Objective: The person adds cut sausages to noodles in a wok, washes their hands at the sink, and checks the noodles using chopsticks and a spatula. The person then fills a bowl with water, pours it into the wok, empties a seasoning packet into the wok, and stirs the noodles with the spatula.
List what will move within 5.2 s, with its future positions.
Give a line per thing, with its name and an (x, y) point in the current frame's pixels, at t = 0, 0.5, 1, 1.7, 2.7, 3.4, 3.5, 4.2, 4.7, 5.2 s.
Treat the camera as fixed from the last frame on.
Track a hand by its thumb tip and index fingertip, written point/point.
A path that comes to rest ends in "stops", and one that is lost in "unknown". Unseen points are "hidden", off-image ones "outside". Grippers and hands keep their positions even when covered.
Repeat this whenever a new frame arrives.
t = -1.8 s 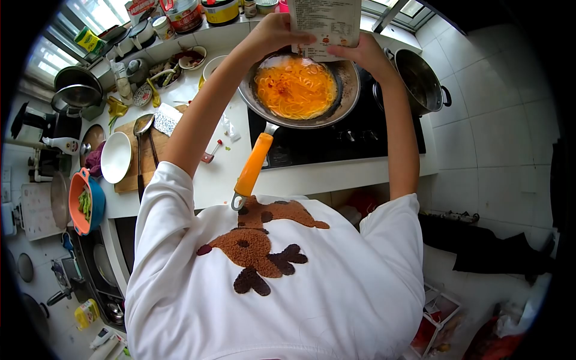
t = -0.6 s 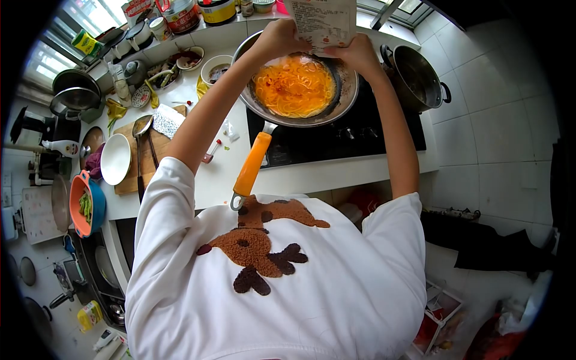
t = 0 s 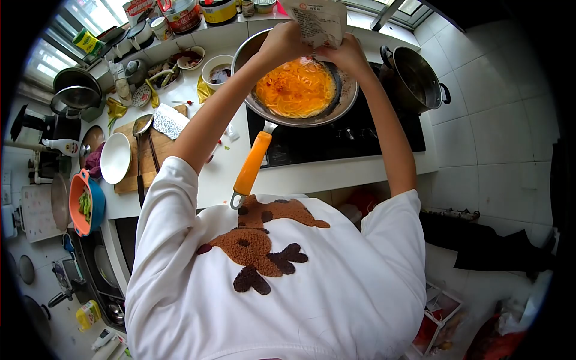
printed seasoning packet: (320, 22) (319, 23) (316, 25) (321, 31) (326, 27) (323, 29) (324, 30) (319, 35) stops
right hand: (316, 48)/(319, 37) (316, 48)/(318, 40) (317, 49)/(318, 43) (320, 55)/(321, 44) (314, 52)/(318, 41) (315, 54)/(318, 41) (317, 56)/(320, 42) (321, 56)/(324, 44) (323, 59)/(327, 48) (315, 57)/(321, 48)

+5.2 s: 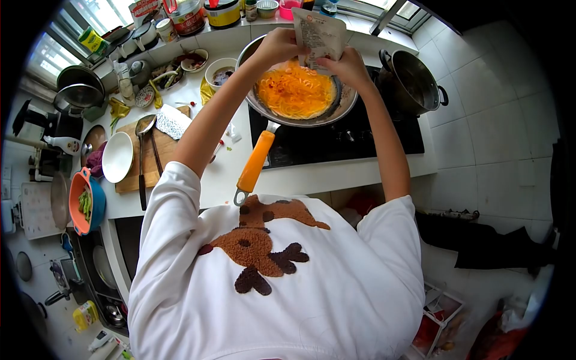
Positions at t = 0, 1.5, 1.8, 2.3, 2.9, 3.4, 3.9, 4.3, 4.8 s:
printed seasoning packet: (320, 38) (314, 47) (312, 46) (312, 43) (305, 46) (310, 50) stops
left hand: (309, 50)/(305, 41) (296, 52)/(293, 45) (292, 50)/(288, 43) (291, 46)/(287, 35) stops
right hand: (317, 59)/(323, 51) (350, 141)/(347, 128) (352, 141)/(345, 129) (356, 141)/(344, 129) (350, 145)/(350, 127) (353, 142)/(347, 128) stops

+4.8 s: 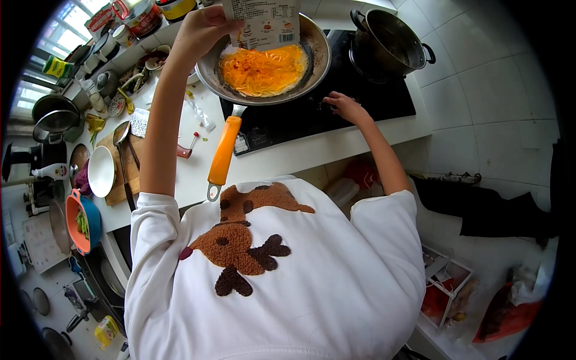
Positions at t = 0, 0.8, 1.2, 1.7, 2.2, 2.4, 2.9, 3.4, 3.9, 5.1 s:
printed seasoning packet: (262, 18) (274, 13) (275, 11) (288, 1) outside (285, 1) (290, 12) (215, 36) (100, 117) (98, 97)
left hand: (237, 25)/(234, 14) (257, 28)/(255, 22) (256, 25)/(253, 18) (273, 34)/(265, 17) (274, 34)/(257, 15) (271, 33)/(258, 15) (230, 20)/(236, 4) (178, 45)/(178, 39) (88, 134)/(86, 130) (100, 109)/(103, 110)
right hand: (336, 110)/(324, 98) (296, 33)/(300, 16) (282, 34)/(285, 23) (277, 34)/(281, 24) (276, 30)/(283, 18) (277, 28)/(285, 20) (285, 20)/(288, 17) (225, 19)/(217, 45) (107, 125)/(124, 129) (126, 195)/(133, 198)

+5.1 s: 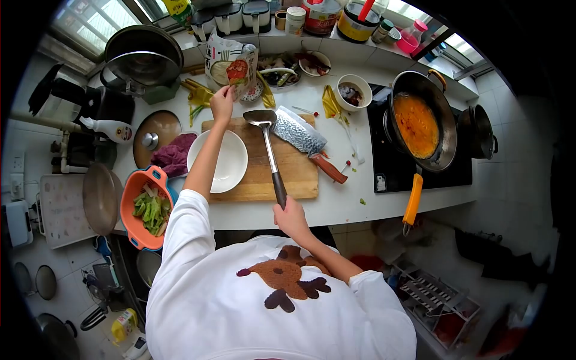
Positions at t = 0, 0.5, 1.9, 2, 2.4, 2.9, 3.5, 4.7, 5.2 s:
steel spatula with black handle: (271, 155) (447, 160) (456, 167) (460, 175) (462, 159) (444, 138) (466, 187) (459, 174) (461, 170)
left hand: (233, 85)/(232, 86) (235, 94)/(225, 89) (421, 204)/(417, 206) stops
right hand: (275, 204)/(280, 210) (424, 216)/(420, 226) (462, 188)/(462, 194) (467, 196)/(467, 201) (465, 177)/(464, 184) (451, 157)/(449, 160) (473, 207)/(472, 205) (468, 193)/(466, 195) (471, 190)/(468, 193)

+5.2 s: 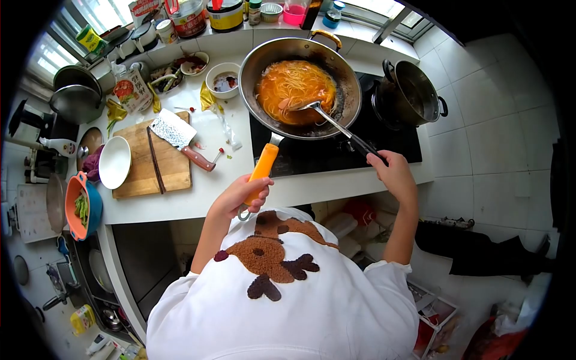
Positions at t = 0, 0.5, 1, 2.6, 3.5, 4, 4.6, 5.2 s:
steel spatula with black handle: (335, 124) (342, 118) (351, 130) (337, 89) (320, 109) (341, 137) (356, 108) (331, 98)
right hand: (370, 151)/(374, 159) (372, 146)/(378, 156) (397, 146)/(396, 149) (371, 103)/(379, 113) (356, 128)/(366, 132) (379, 163)/(388, 163) (381, 131)/(391, 141) (354, 116)/(361, 123)

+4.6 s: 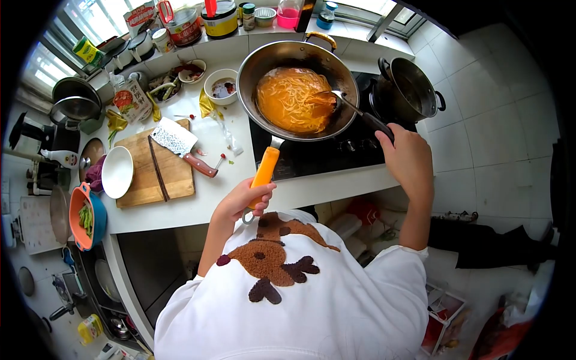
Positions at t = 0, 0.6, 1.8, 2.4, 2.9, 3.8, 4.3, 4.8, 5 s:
steel spatula with black handle: (354, 107) (328, 99) (343, 127) (333, 105) (310, 99) (341, 136) (335, 96) (302, 102) (313, 120)
right hand: (380, 129)/(390, 138) (352, 115)/(360, 122) (383, 153)/(390, 147) (356, 124)/(367, 127) (336, 124)/(345, 123) (380, 159)/(388, 154) (353, 110)/(364, 115) (332, 119)/(340, 120) (348, 140)/(356, 139)

